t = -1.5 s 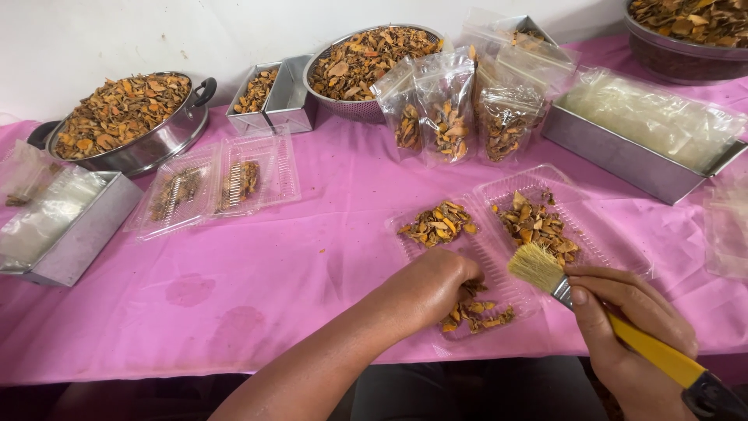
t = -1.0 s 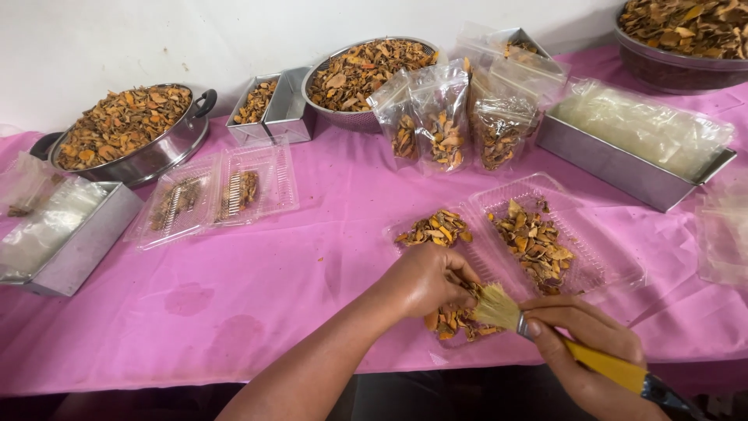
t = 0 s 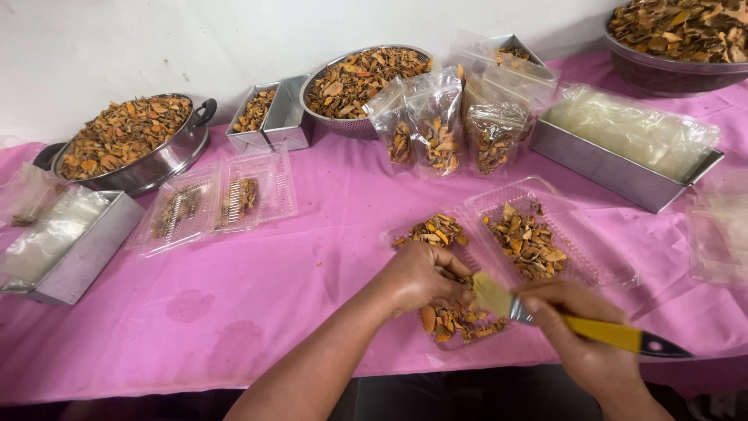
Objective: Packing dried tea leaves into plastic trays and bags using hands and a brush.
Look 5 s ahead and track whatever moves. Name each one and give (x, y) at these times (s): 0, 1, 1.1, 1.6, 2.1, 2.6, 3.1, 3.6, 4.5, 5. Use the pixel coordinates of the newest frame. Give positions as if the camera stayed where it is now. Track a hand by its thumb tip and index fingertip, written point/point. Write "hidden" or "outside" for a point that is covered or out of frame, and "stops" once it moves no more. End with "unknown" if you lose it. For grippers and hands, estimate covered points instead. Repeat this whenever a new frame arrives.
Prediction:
yellow-handled brush: (579, 325) (569, 340) (584, 324) (598, 319) (600, 327) (598, 329) (596, 329) (570, 328) (535, 330) (512, 307)
bunch of dried tea leaves: (466, 287) (454, 289) (465, 288) (442, 230) (426, 230) hidden hidden hidden hidden hidden
left hand: (474, 298)/(472, 280) (472, 303)/(476, 288) (469, 302)/(470, 286) (445, 239)/(447, 229) (406, 242)/(417, 245) (404, 239)/(420, 234) (388, 238)/(405, 244) (416, 316)/(426, 315) (407, 325)/(420, 303) (441, 388)/(445, 358)
right hand: (531, 306)/(518, 300) (519, 315)/(511, 312) (536, 294)/(530, 289) (554, 287)/(548, 287) (559, 294)/(550, 295) (557, 295)/(549, 296) (552, 297)/(547, 296) (532, 292)/(524, 296) (506, 305)/(504, 297) (468, 302)/(470, 286)

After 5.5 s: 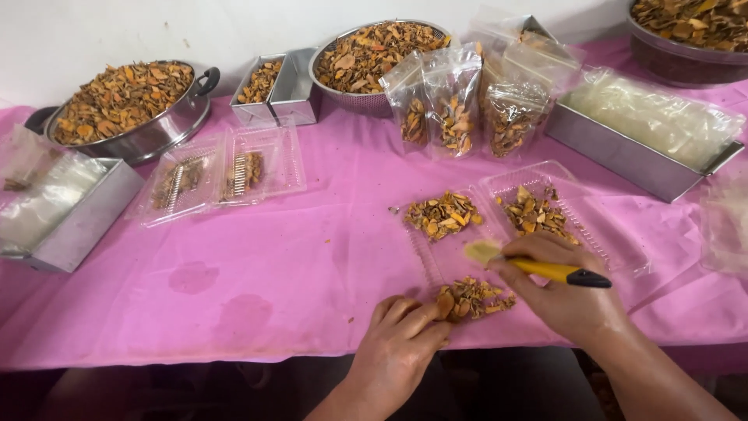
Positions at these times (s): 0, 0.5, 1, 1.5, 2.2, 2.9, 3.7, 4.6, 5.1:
yellow-handled brush: (535, 268) (509, 271) (577, 266) (562, 273) (555, 273) (550, 273) (617, 296) (582, 287) (578, 286)
bunch of dried tea leaves: hidden hidden hidden hidden hidden (467, 296) (465, 277) (472, 256) (464, 248)
left hand: (445, 330)/(446, 334) (443, 331)/(446, 327) (437, 308)/(447, 302) (500, 292)/(507, 275) (450, 286)/(481, 289) (459, 305)/(474, 304) (450, 283)/(468, 295) (471, 258)/(474, 247) (462, 250)/(461, 237)
right hand: (493, 267)/(500, 260) (473, 272)/(479, 280) (531, 265)/(525, 257) (523, 259)/(527, 249) (518, 259)/(525, 248) (516, 258)/(523, 248) (563, 279)/(561, 262) (539, 273)/(529, 264) (534, 275)/(524, 271)

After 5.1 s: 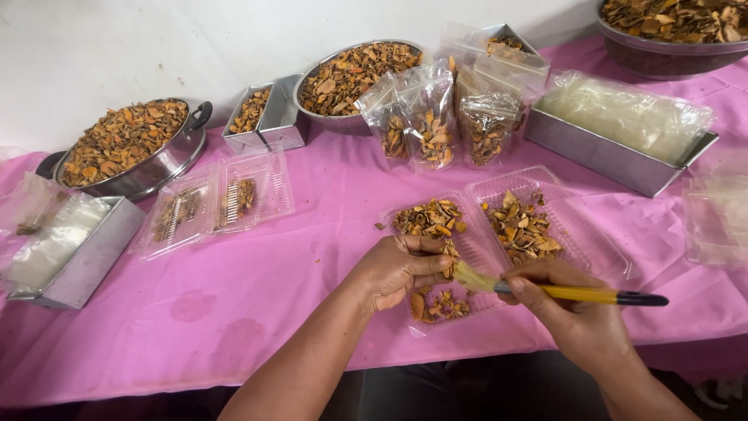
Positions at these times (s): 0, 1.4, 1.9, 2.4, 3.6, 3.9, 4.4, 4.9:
yellow-handled brush: (559, 292) (579, 257) (565, 277) (550, 307) (610, 321) (606, 322) (587, 317) (514, 268)
clear plastic clamshell tray with tea leaves: (487, 243) (487, 243) (487, 243) (487, 243) (487, 243) (487, 243) (517, 250) (511, 244)
bunch of dried tea leaves: (449, 261) (450, 264) (449, 258) (444, 247) hidden hidden hidden hidden
small dried tea leaf piece: (379, 226) (379, 226) (379, 226) (379, 226) (378, 232) (377, 234) (406, 251) (403, 244)
left hand: (446, 263)/(446, 249) (445, 261)/(441, 249) (449, 258)/(447, 245) (438, 245)/(432, 231) (379, 214)/(380, 218) (380, 237)/(386, 234) (400, 256)/(406, 261) (397, 249)/(404, 250)
right hand: (515, 284)/(506, 280) (544, 242)/(530, 241) (519, 257)/(501, 250) (506, 286)/(493, 287) (563, 291)/(553, 282) (557, 292)/(546, 288) (530, 299)/(517, 284) (470, 256)/(463, 250)

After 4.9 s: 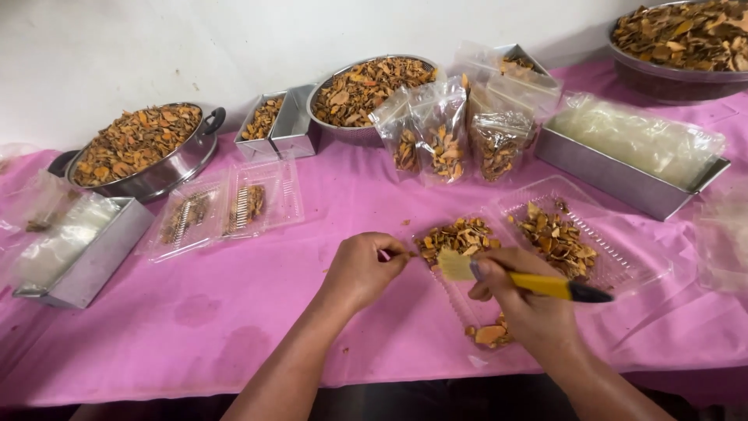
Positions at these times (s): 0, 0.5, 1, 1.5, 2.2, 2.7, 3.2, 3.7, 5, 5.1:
yellow-handled brush: (526, 282) (615, 273) (601, 339) (578, 337) (578, 335) (575, 336) (572, 337) (595, 336) (625, 314) (618, 317)
bunch of dried tea leaves: hidden hidden hidden hidden hidden hidden (489, 335) (495, 315) (498, 294) (495, 295)
left hand: (407, 258)/(413, 259) (447, 229)/(451, 229) (491, 313)/(489, 310) (495, 313)/(524, 309) (494, 329)/(496, 343) (480, 338)/(490, 350) (467, 330)/(473, 346) (483, 319)/(477, 319) (503, 293)/(505, 280) (503, 293)/(502, 284)
right hand: (481, 267)/(474, 262) (571, 248)/(558, 247) (569, 318)/(572, 296) (547, 322)/(555, 295) (547, 316)/(553, 293) (543, 318)/(548, 294) (541, 318)/(546, 295) (559, 315)/(558, 296) (580, 288)/(560, 289) (573, 296)/(559, 298)

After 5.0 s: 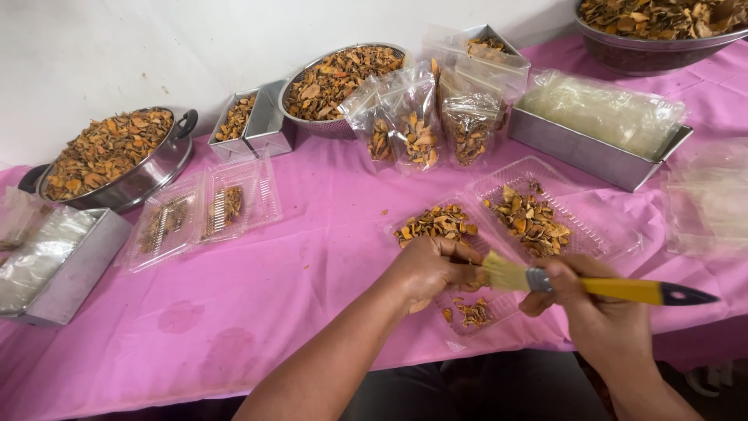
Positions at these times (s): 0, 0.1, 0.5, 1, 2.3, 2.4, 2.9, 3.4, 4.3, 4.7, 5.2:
yellow-handled brush: (596, 287) (590, 290) (581, 295) (583, 301) (629, 285) (632, 285) (602, 282) (596, 285) (592, 288) stops
bunch of dried tea leaves: (477, 277) (473, 278) (469, 274) (473, 274) (436, 219) hidden hidden hidden hidden hidden hidden
left hand: (482, 275)/(483, 263) (481, 276)/(480, 267) (477, 272)/(481, 261) (472, 271)/(487, 267) (442, 219)/(426, 223) (442, 230)/(444, 233) (470, 293)/(479, 297) (476, 295)/(488, 289) (464, 330)/(512, 326) (470, 323)/(499, 329) (419, 303)/(437, 319)
right hand: (552, 265)/(534, 267) (547, 274)/(534, 276) (541, 275)/(529, 274) (543, 284)/(531, 283) (585, 261)/(572, 254) (590, 260)/(575, 252) (563, 255)/(551, 253) (559, 259)/(549, 256) (558, 262)/(550, 261) stops

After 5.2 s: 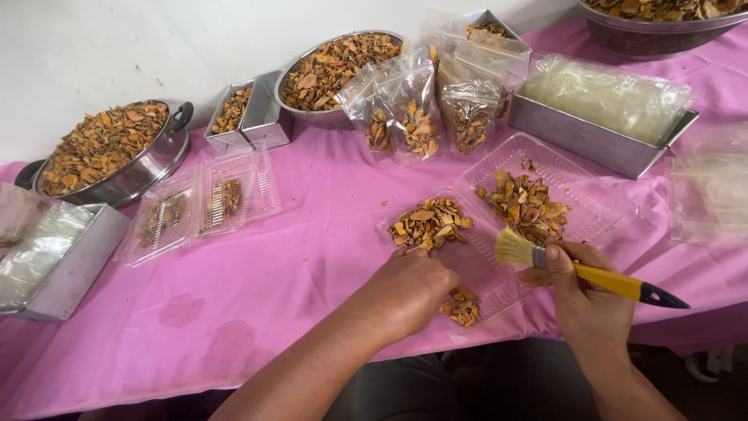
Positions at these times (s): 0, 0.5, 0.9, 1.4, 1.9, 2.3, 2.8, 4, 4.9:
yellow-handled brush: (589, 274) (589, 276) (587, 276) (589, 277) (586, 276) (585, 277) (587, 275) (627, 280) (638, 289)
bunch of dried tea leaves: (463, 308) (463, 308) (463, 308) (463, 308) (477, 313) (479, 317) (480, 322) (483, 273) (436, 213)
left hand: (418, 291)/(436, 307) (433, 293)/(454, 296) (440, 298)/(446, 313) (447, 294)/(443, 301) (441, 304)/(473, 309) (459, 328)/(460, 335) (448, 321)/(457, 329) (484, 274)/(490, 264) (433, 213)/(434, 207)
right hand: (553, 249)/(547, 246) (552, 252)/(546, 246) (551, 250)/(545, 247) (551, 253)/(545, 246) (550, 253)/(544, 248) (551, 253)/(546, 248) (550, 251)/(543, 247) (585, 257)/(556, 253) (598, 260)/(577, 263)

